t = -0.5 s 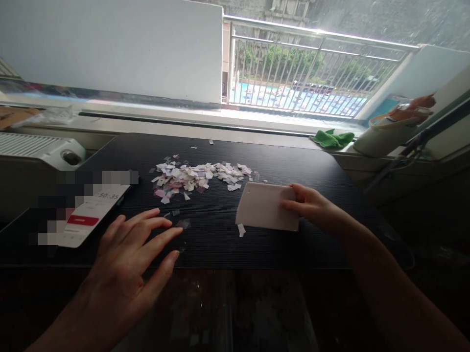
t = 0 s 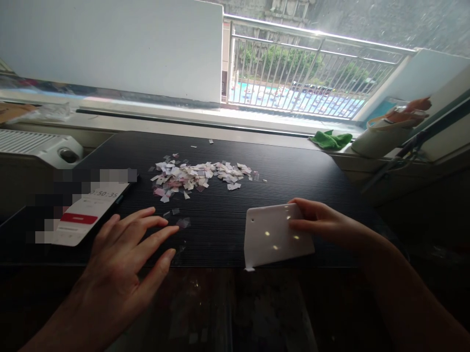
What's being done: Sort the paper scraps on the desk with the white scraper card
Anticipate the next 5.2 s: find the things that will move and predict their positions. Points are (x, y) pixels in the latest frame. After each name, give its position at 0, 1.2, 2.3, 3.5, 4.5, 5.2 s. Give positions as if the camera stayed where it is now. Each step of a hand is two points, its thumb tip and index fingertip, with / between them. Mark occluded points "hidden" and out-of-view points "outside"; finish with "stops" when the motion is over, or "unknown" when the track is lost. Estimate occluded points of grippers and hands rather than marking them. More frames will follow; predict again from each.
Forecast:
white scraper card: (278, 235) (203, 220) (210, 192) (188, 221) (200, 230) (247, 168)
left hand: (165, 250)/(178, 231) (149, 264)/(156, 242) (126, 262)/(141, 238) (127, 265)/(134, 241) (117, 266)/(133, 241) (167, 226)/(180, 208)
right hand: (287, 225)/(286, 220) (210, 213)/(218, 210) (217, 188)/(221, 178) (197, 212)/(201, 209) (205, 220)/(212, 218) (254, 166)/(259, 163)

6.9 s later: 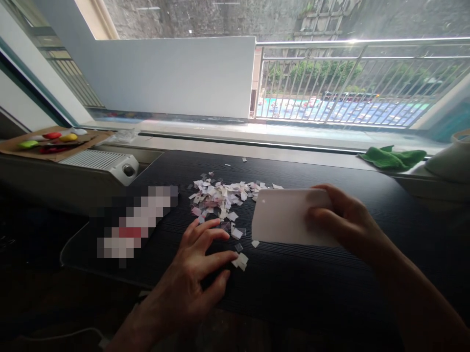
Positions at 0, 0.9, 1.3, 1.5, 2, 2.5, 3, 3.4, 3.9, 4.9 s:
white scraper card: (294, 217) (283, 232) (295, 228) (298, 220) (297, 212) (317, 258) (329, 284) (343, 292) (342, 280) (305, 266)
left hand: (220, 266)/(238, 257) (212, 255)/(226, 252) (212, 252)/(225, 248) stops
right hand: (306, 214)/(301, 202) (298, 227)/(291, 213) (306, 224)/(299, 212) (314, 219)/(310, 207) (312, 213)/(315, 208) (327, 253)/(329, 247) (338, 270)/(338, 265) (366, 279)/(356, 264) (357, 273)/(355, 265) (317, 257)/(315, 250)

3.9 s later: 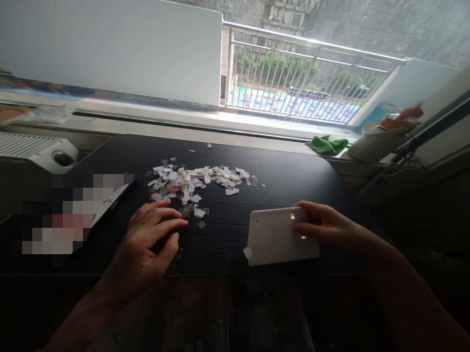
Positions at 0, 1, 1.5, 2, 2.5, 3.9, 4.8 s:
white scraper card: (282, 236) (258, 231) (276, 239) (255, 204) (235, 196) (240, 213) (237, 213)
curved white paper strip: hidden hidden hidden hidden hidden (205, 237) (223, 239)
left hand: (176, 233)/(187, 225) (175, 233)/(187, 226) (176, 233)/(188, 226) (171, 231)/(185, 224) (169, 229)/(183, 222) stops
right hand: (290, 227)/(292, 223) (265, 222)/(266, 218) (285, 227)/(283, 221) (266, 200)/(267, 196) (242, 191)/(246, 188) (248, 208)/(250, 203) (244, 206)/(247, 204)

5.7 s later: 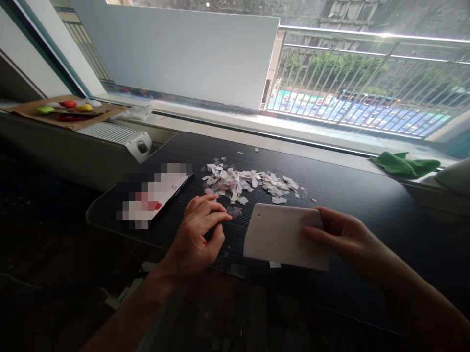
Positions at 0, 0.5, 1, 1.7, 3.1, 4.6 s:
white scraper card: (286, 237) (276, 241) (301, 215) (303, 233) (331, 233) (281, 205)
left hand: (219, 224)/(232, 220) (220, 223)/(233, 220) (220, 224)/(233, 221) (221, 225)/(233, 221) (220, 224)/(233, 220) (210, 216)/(223, 209)
right hand: (298, 230)/(295, 229) (288, 236)/(287, 235) (314, 213)/(313, 212) (319, 228)/(320, 224) (355, 237)/(353, 234) (293, 200)/(295, 199)

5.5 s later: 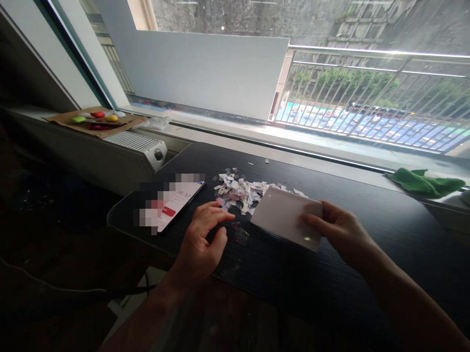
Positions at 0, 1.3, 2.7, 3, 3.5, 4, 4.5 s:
white scraper card: (287, 218) (258, 248) (281, 189) (282, 204) (290, 211) (306, 221) (300, 234)
left hand: (222, 225)/(235, 220) (215, 222)/(225, 211) (220, 233)/(234, 223) (220, 236)/(234, 225) (220, 237)/(234, 229) stops
right hand: (297, 215)/(299, 213) (268, 241)/(268, 239) (296, 192)/(293, 187) (295, 201)/(294, 199) (302, 214)/(301, 208) (323, 225)/(322, 219) (318, 230)/(315, 229)

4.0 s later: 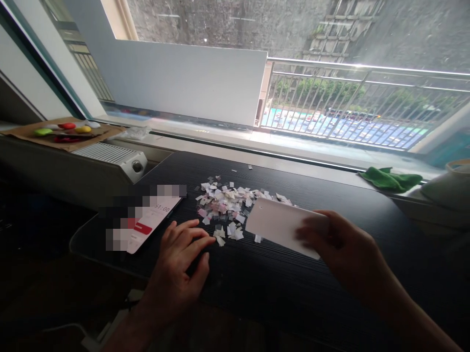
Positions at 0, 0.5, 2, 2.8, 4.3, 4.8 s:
white scraper card: (285, 227) (280, 241) (283, 249) (274, 267) (305, 232) (302, 251)
left hand: (202, 253)/(215, 243) (203, 254)/(216, 243) (206, 253)/(218, 245) (204, 253)/(218, 246) (253, 262)/(262, 249) (248, 268)/(258, 255)
right hand: (300, 230)/(300, 223) (296, 236)/(294, 234) (297, 239)/(296, 237) (283, 257)/(285, 261) (316, 233)/(319, 230) (318, 251)/(318, 245)

